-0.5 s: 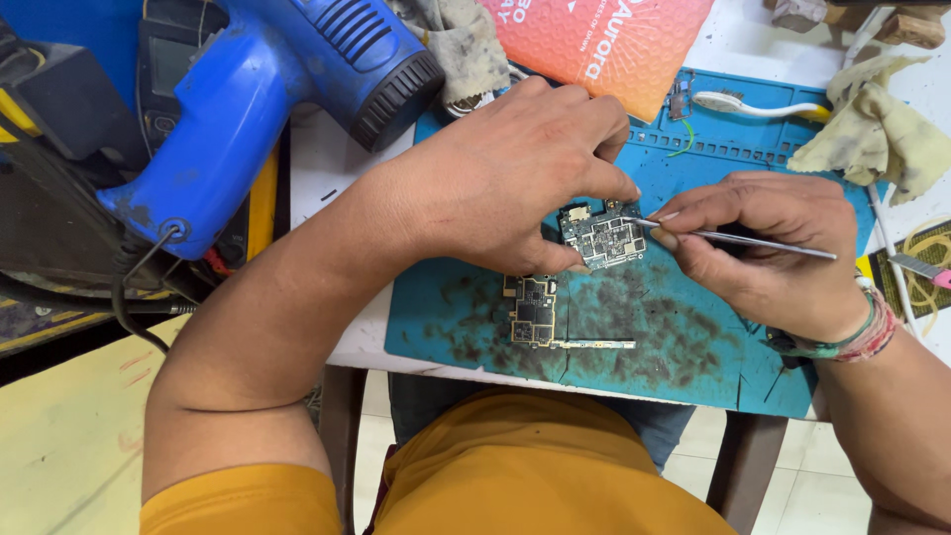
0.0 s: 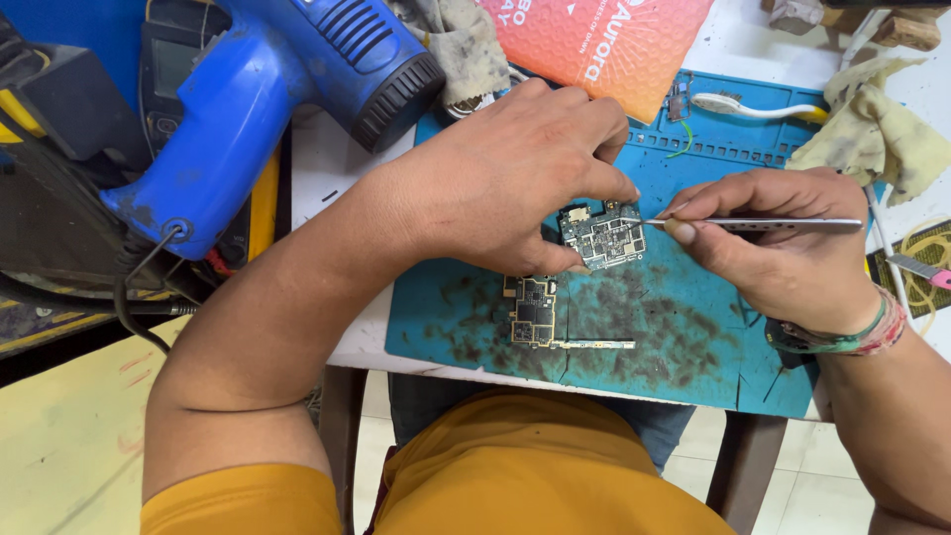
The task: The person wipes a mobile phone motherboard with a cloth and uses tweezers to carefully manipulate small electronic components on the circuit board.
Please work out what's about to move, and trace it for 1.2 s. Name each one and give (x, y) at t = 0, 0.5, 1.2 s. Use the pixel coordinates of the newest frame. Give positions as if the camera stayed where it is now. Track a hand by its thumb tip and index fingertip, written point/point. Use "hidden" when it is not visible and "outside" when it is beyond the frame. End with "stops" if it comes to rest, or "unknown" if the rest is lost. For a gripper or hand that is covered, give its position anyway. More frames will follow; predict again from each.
metal tweezers: (755, 223) (799, 207) (823, 211)
left hand: (569, 271)/(619, 205) (570, 275)/(620, 197) (642, 194)/(626, 181)
right hand: (690, 231)/(687, 216) (732, 210)/(739, 208) (757, 194)/(770, 178)

